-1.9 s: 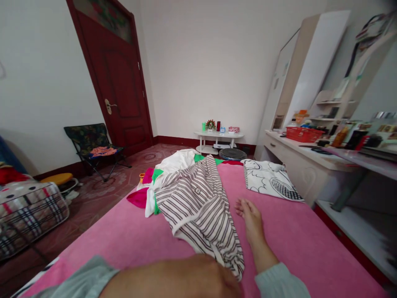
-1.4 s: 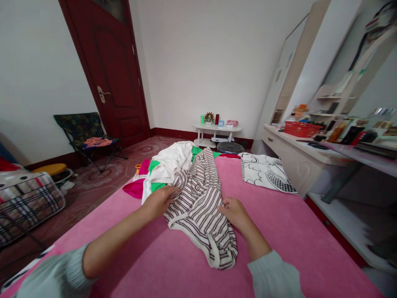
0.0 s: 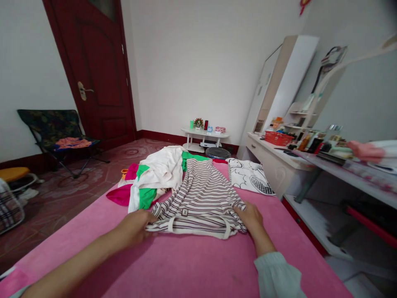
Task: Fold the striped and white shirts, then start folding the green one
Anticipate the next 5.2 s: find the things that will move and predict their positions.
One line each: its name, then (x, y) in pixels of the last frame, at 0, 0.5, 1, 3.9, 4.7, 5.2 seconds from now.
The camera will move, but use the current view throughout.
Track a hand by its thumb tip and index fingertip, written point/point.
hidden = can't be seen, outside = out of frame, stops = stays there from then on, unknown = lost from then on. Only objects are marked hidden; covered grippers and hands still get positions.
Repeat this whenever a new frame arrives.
striped T-shirt: (200, 199) (206, 242) (219, 206) (222, 213) (212, 216) (212, 220)
right hand: (236, 206)/(240, 206) (299, 253)/(292, 242) (298, 158)/(291, 156) (247, 179)/(247, 176) (217, 186)/(216, 185) (212, 188)/(214, 182)

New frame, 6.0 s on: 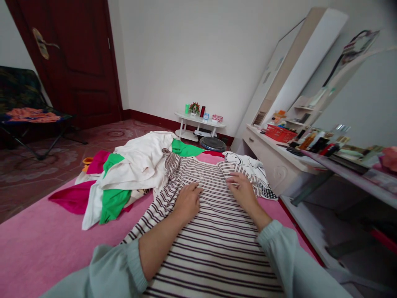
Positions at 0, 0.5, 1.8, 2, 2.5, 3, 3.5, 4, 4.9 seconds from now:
striped T-shirt: (208, 225) (213, 218) (195, 221) (195, 221) (195, 221) (195, 217) (190, 218) (201, 229) (204, 244)
left hand: (196, 198)/(204, 190) (197, 198)/(204, 190) (161, 185)/(165, 175) (152, 181)/(158, 178) (161, 187)/(155, 184) (161, 152)/(163, 149) (162, 145)/(167, 136) (182, 198)/(185, 182) outside
right hand: (231, 182)/(227, 180) (248, 174)/(253, 165) (215, 189)/(215, 184) (215, 189)/(215, 184) (215, 189)/(215, 184) (216, 189)/(215, 184) (216, 190)/(215, 184) (217, 189)/(216, 183) (207, 172)/(208, 170)

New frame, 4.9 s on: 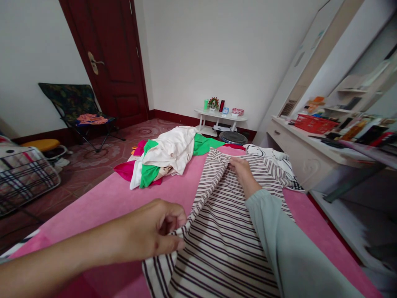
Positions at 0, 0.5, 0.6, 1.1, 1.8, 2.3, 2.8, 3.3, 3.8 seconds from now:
striped T-shirt: (226, 219) (233, 208) (235, 200) (235, 206) (236, 205) (236, 210) (237, 227) (241, 221) (241, 219)
left hand: (186, 247)/(179, 243) (237, 291)/(227, 283) (246, 228)/(245, 232) (227, 187)/(224, 175) (227, 186)/(228, 175) (226, 186)/(222, 173) (226, 187)/(224, 176) (235, 196)/(233, 190) (233, 189)/(237, 191)
right hand: (229, 161)/(229, 159) (238, 171)/(237, 169) (239, 171)/(238, 169) (234, 165)/(242, 160) (242, 166)/(240, 164) (223, 165)/(224, 159) (233, 198)/(227, 189) (244, 270)/(226, 265) (255, 276)/(241, 272)

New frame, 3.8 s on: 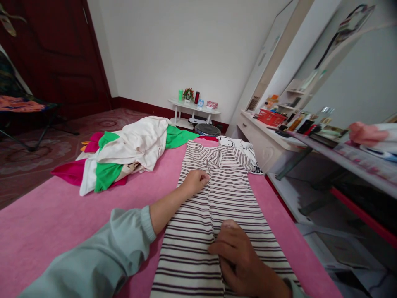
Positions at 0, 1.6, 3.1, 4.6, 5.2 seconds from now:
striped T-shirt: (214, 205) (204, 203) (205, 201) stops
left hand: (206, 179)/(209, 180) (203, 182)/(207, 171) (206, 179)/(208, 180) stops

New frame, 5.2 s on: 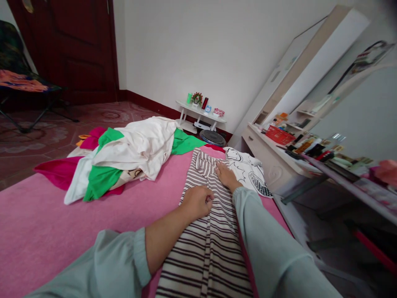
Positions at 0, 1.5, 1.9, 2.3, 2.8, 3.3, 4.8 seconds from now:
striped T-shirt: (209, 222) (215, 255) (228, 253) (206, 213) (211, 216) (209, 214) (205, 213)
left hand: (209, 203)/(214, 202) outside (206, 232)/(195, 234) (195, 189)/(193, 174) (217, 220)/(219, 196) (204, 200)/(202, 188) (186, 202)/(191, 197)
right hand: (217, 171)/(217, 165) outside unknown

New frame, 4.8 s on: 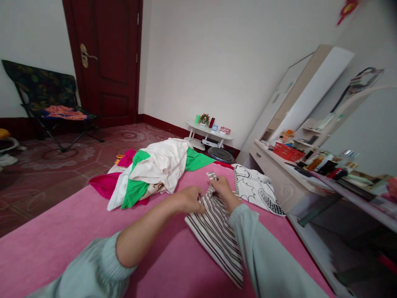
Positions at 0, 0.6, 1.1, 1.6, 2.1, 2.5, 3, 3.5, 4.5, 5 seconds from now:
striped T-shirt: (217, 223) (214, 222) (218, 226) (224, 226) (239, 221) (254, 213) (264, 176) (254, 185) (252, 183) (258, 187)
left hand: (201, 211)/(205, 207) outside/(253, 288) (197, 204)/(190, 207) (200, 216)/(201, 213) (253, 262)/(250, 263) (207, 208)/(205, 196) stops

